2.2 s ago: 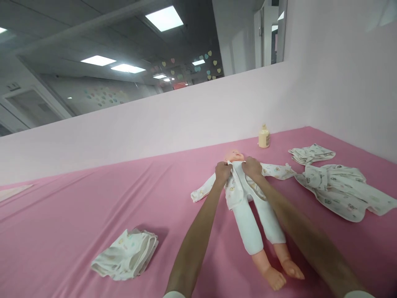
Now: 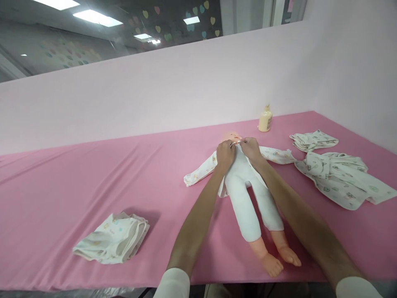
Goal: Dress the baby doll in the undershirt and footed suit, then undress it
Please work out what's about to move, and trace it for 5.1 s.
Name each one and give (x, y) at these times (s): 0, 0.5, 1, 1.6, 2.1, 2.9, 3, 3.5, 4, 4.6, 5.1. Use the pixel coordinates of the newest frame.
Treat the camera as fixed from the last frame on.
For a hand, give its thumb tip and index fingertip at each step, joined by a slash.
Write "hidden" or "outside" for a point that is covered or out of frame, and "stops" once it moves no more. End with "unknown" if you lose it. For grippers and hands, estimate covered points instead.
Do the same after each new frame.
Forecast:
left hand: (232, 144)/(234, 150) (233, 146)/(235, 150) (234, 146)/(235, 150) (230, 147)/(226, 151) (231, 149)/(228, 151) (231, 152)/(229, 152) (232, 154)/(228, 154) (229, 158)/(233, 159) (232, 155)/(234, 159) (225, 151)/(228, 148) (234, 157)/(236, 156)
right hand: (240, 143)/(237, 146) (238, 143)/(234, 144) (238, 145)/(234, 147) (236, 148)/(237, 153) (237, 148)/(234, 149) (237, 152)/(235, 150) (239, 154)/(239, 152) (244, 158)/(243, 160) (247, 156)/(249, 158) (246, 155)/(246, 159) (244, 154)/(245, 159)

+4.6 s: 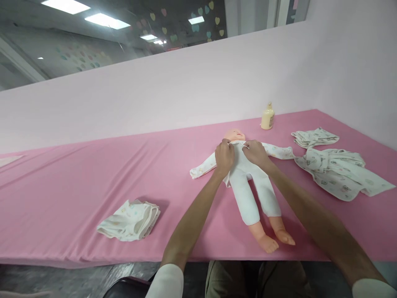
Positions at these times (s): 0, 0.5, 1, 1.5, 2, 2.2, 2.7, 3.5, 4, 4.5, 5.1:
left hand: (228, 146)/(231, 144) (236, 152)/(238, 151) (237, 151)/(239, 151) (236, 150)/(234, 153) (236, 149)/(233, 152) (236, 148)/(234, 152) (238, 155)/(231, 156) (238, 155)/(234, 159) (239, 153)/(241, 157) (240, 154)/(242, 156) (242, 155)/(236, 158)
right hand: (247, 150)/(247, 153) (245, 149)/(246, 153) (243, 149)/(242, 155) (242, 149)/(241, 155) (242, 148)/(239, 152) (242, 149)/(239, 152) (243, 154)/(246, 156) (253, 156)/(254, 157) (252, 155)/(255, 154) (249, 152)/(246, 157) (249, 152)/(251, 156)

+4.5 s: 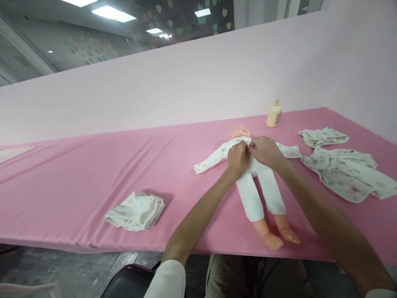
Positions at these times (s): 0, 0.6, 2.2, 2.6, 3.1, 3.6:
right hand: (254, 149)/(252, 154) (254, 148)/(257, 153) (248, 146)/(244, 147) (249, 147)/(244, 148) (251, 151)/(248, 158) (250, 152)/(245, 151)

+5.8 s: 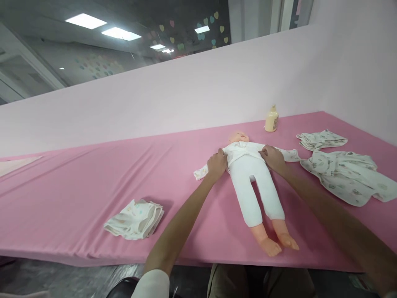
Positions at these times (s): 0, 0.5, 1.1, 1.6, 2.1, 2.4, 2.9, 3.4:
white patterned baby pants: (136, 219) (136, 219) (136, 219) (136, 219) (136, 219) (143, 218) (218, 213) (247, 207)
left hand: (223, 157)/(223, 158) (226, 173)/(227, 176) (225, 167)/(227, 167) (230, 161)/(233, 158) (157, 227)/(155, 217) (145, 221)/(148, 224) (210, 211)/(202, 191) (208, 186)/(206, 188)
right hand: (261, 152)/(263, 155) (270, 174)/(272, 174) (267, 163)/(271, 167) (262, 159)/(259, 162) (268, 163)/(272, 170) (269, 161)/(266, 161) (229, 215)/(220, 215) (278, 167)/(268, 158)

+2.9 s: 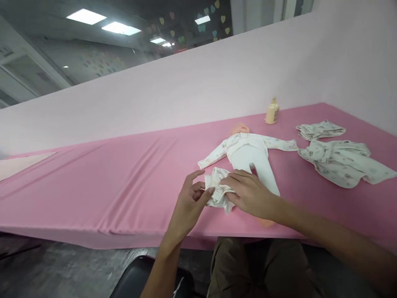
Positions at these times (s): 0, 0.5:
white patterned baby pants: (219, 189) (242, 176)
left hand: (212, 188)/(205, 173) (211, 163)/(209, 167)
right hand: (229, 192)/(221, 193) (268, 143)/(260, 138)

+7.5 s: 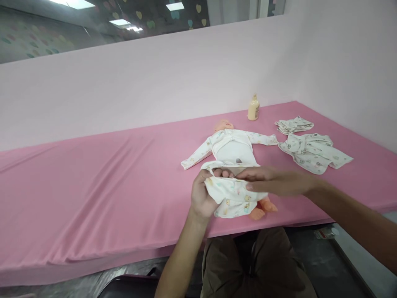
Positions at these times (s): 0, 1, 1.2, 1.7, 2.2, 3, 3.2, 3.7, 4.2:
white patterned baby pants: (234, 194) (173, 214) (201, 215) (223, 220) (225, 221) (220, 221) (220, 218) stops
baby doll: (236, 154) (236, 154) (236, 154) (232, 158) (232, 159) (230, 160) stops
right hand: (244, 186)/(232, 184) (246, 194)/(227, 199) (241, 190)/(226, 195) (235, 182)/(216, 179) (238, 195)/(214, 192) (225, 226)/(208, 213) (231, 216)/(222, 214) (227, 219)/(228, 220) (231, 207)/(230, 203)

